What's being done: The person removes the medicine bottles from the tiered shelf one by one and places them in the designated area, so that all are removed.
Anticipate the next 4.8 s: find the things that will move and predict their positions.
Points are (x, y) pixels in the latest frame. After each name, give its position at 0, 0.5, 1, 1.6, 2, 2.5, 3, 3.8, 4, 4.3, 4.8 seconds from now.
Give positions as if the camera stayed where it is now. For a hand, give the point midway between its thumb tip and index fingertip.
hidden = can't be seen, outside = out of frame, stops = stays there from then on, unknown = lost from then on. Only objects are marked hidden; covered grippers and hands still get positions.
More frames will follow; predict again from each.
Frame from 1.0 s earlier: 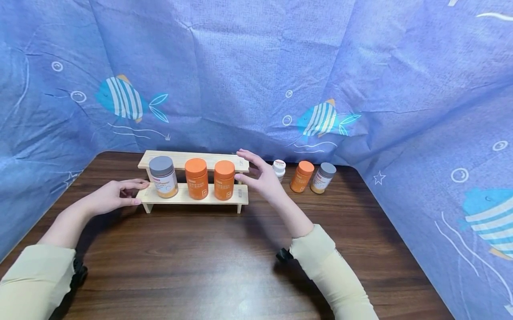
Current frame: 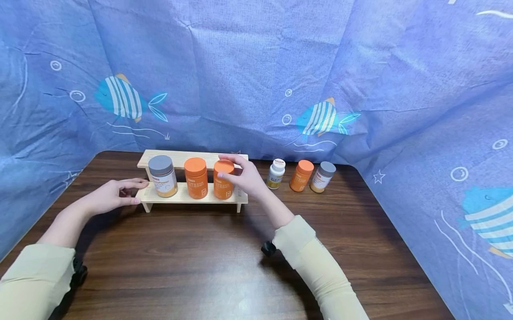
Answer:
small orange medicine bottle: (223, 180) (224, 180) (226, 179) (237, 177) (249, 177) (265, 179) (274, 185) (277, 193) stops
right hand: (218, 166) (217, 169) (220, 167) (233, 163) (246, 163) (263, 166) (273, 174) (277, 183) stops

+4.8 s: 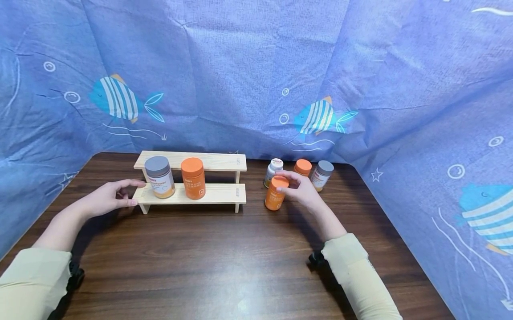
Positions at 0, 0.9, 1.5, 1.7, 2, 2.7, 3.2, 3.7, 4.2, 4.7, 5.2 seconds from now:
right hand: (277, 181) (276, 168) (258, 161) (248, 161) (231, 164) (199, 167) (190, 166) stops

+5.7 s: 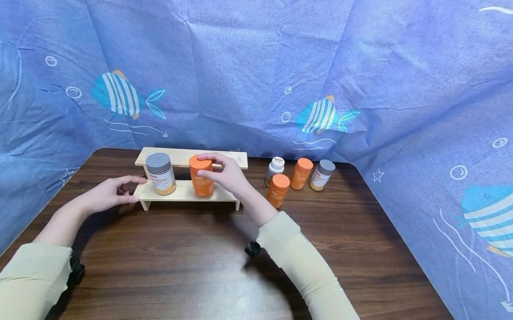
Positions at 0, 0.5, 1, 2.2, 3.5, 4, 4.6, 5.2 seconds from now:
large orange medicine bottle: (202, 176) (209, 174) (217, 170) (257, 168) (305, 173) (311, 177) (306, 186) (302, 190)
right hand: (196, 165) (202, 161) (212, 158) (257, 157) (311, 164) (319, 170) (312, 178) (306, 182)

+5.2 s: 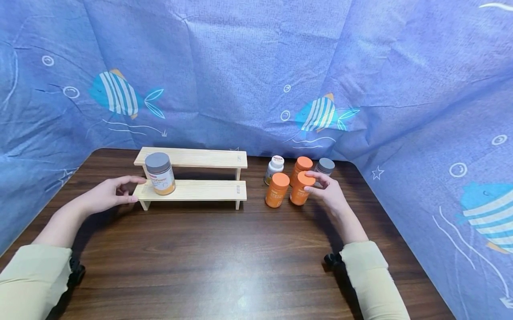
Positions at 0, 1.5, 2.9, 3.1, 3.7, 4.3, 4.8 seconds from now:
right hand: (306, 181) (310, 176) (283, 149) (276, 145) (245, 139) (207, 141) (179, 146)

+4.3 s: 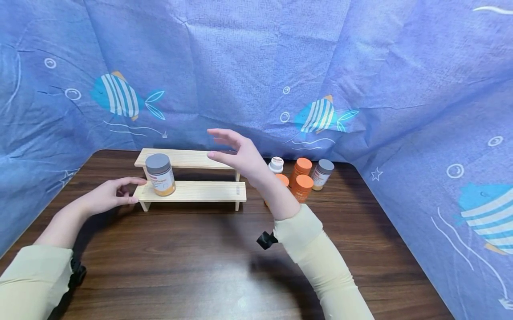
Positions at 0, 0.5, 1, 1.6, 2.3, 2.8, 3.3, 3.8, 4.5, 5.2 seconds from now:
gray-lidded medicine bottle: (161, 175) (161, 175) (161, 175) (161, 176) (161, 175) (161, 175) (165, 176) (177, 173) (197, 168) (216, 162)
right hand: (207, 142) (179, 147) (161, 154) (153, 161) (152, 163) (155, 162) (158, 163) (171, 159) (194, 153) (215, 146)

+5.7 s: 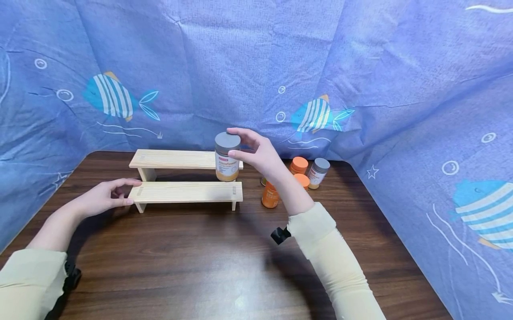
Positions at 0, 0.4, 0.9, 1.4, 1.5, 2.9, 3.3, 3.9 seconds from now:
gray-lidded medicine bottle: (228, 156) (243, 153) (269, 150) (292, 153) (296, 154) (325, 180) (323, 186) (318, 191)
right hand: (228, 141) (245, 136) (273, 135) (300, 138) (304, 139) (334, 171) (331, 177) (326, 184)

